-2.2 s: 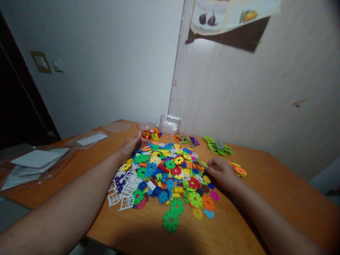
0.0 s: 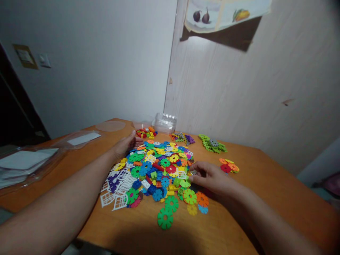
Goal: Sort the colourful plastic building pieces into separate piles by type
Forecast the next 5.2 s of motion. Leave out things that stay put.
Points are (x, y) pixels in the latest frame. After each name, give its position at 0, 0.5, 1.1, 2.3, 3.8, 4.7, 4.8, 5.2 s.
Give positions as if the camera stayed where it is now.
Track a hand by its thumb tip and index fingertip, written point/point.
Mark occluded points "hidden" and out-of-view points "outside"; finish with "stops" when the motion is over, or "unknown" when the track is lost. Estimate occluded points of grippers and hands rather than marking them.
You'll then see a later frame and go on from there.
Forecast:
lime green flower disc: (185, 183) (189, 172) (221, 159) (222, 166) stops
yellow flower disc: hidden hidden hidden hidden hidden (215, 160) (222, 162) (224, 160)
right hand: (190, 179)/(190, 175) (187, 174)/(194, 177) (221, 154)/(222, 159) (191, 177)/(190, 170) (225, 159)/(228, 164) (214, 156)/(219, 161) (222, 157)/(228, 163) (227, 160)/(228, 163)

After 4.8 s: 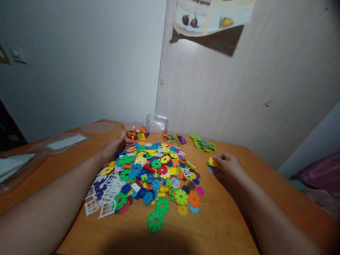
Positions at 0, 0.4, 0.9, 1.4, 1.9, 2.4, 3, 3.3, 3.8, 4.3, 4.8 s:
small lime green brick: hidden hidden (188, 164) (191, 162) (170, 145) (142, 138) hidden hidden hidden hidden hidden
small purple piece: hidden hidden hidden hidden hidden hidden hidden hidden (145, 149) (176, 140) hidden
left hand: (125, 133)/(133, 144) (125, 133)/(133, 143) (125, 133)/(134, 144) (126, 133)/(134, 144) (126, 133)/(135, 145) (112, 131)/(124, 140) unknown
right hand: (212, 157)/(217, 162) (216, 159)/(218, 161) (191, 165)/(193, 168) (191, 164)/(193, 168) (170, 147)/(173, 150) (144, 144)/(147, 144) (138, 147)/(137, 151) (140, 150)/(138, 154) (146, 149)/(144, 153) (177, 147)/(181, 149) (195, 172)/(199, 167)

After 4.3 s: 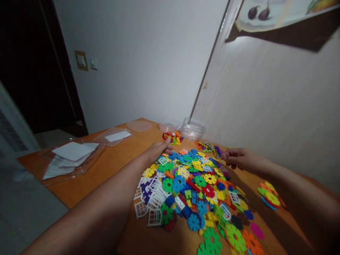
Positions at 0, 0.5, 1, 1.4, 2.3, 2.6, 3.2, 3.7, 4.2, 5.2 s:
small orange brick: hidden (237, 187) (217, 155) (181, 139) hidden hidden hidden hidden hidden hidden
small red brick: hidden hidden hidden hidden hidden (231, 182) (232, 175) (184, 144) (181, 139) hidden
left hand: (171, 138)/(174, 150) (169, 136)/(172, 148) (165, 133)/(169, 145) stops
right hand: (222, 160)/(226, 163) (241, 195)/(246, 191) (215, 161)/(219, 161) (179, 140)/(181, 141) (201, 148)/(208, 149) (228, 180)/(238, 181) (228, 178)/(238, 177) (181, 144)/(184, 146) (178, 135)/(179, 137) (230, 184)/(236, 184)

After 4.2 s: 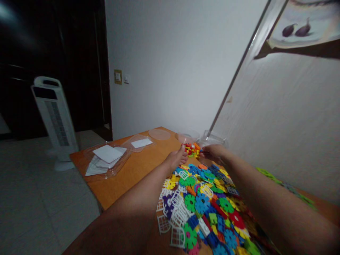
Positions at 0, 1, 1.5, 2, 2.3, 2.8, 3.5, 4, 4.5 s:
small dark brick: hidden (259, 209) (211, 164) (198, 148) hidden hidden hidden hidden hidden
small blue brick: hidden hidden hidden hidden hidden (263, 227) (220, 166) (192, 147) hidden
right hand: (198, 146)/(199, 148) (262, 214)/(270, 215) (208, 164)/(214, 165) (193, 143)/(193, 145) (209, 152)/(214, 153) (267, 232)/(272, 227) (218, 170)/(226, 169) (190, 147)/(195, 146) (198, 148)/(204, 147)

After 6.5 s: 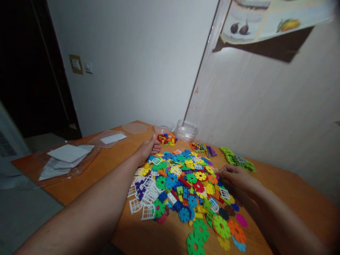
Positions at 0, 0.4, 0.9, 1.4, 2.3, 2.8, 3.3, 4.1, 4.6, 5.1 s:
white window frame piece: (225, 193) (217, 174) (216, 174) hidden hidden hidden hidden (223, 192) stops
small yellow brick: hidden hidden hidden (213, 177) (175, 142) (169, 137) hidden hidden hidden hidden
right hand: (217, 173)/(224, 177) (217, 189)/(226, 187) (216, 193)/(223, 189) (213, 176)/(219, 183) (174, 143)/(178, 145) (168, 137)/(170, 139) (169, 146)/(174, 147) (239, 185)/(244, 199) (270, 193)/(271, 196) (252, 195)/(257, 199)

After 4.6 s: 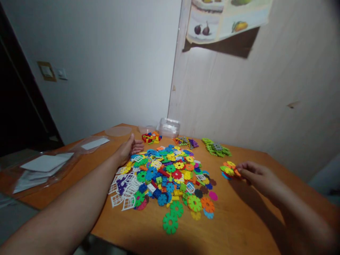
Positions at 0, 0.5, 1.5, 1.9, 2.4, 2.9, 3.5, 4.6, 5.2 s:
orange flower disc: hidden hidden hidden hidden (189, 167) (192, 169) (234, 167) (242, 181) hidden
green flower disc: hidden hidden hidden hidden hidden hidden hidden (189, 169) (225, 162)
right hand: (235, 171)/(238, 173) (223, 175)/(228, 178) (244, 170)/(245, 170) (225, 173)/(226, 175) (198, 175)/(195, 162) (196, 174)/(192, 171) (236, 163)/(236, 168) (193, 177)/(188, 165) (229, 160)/(226, 158)

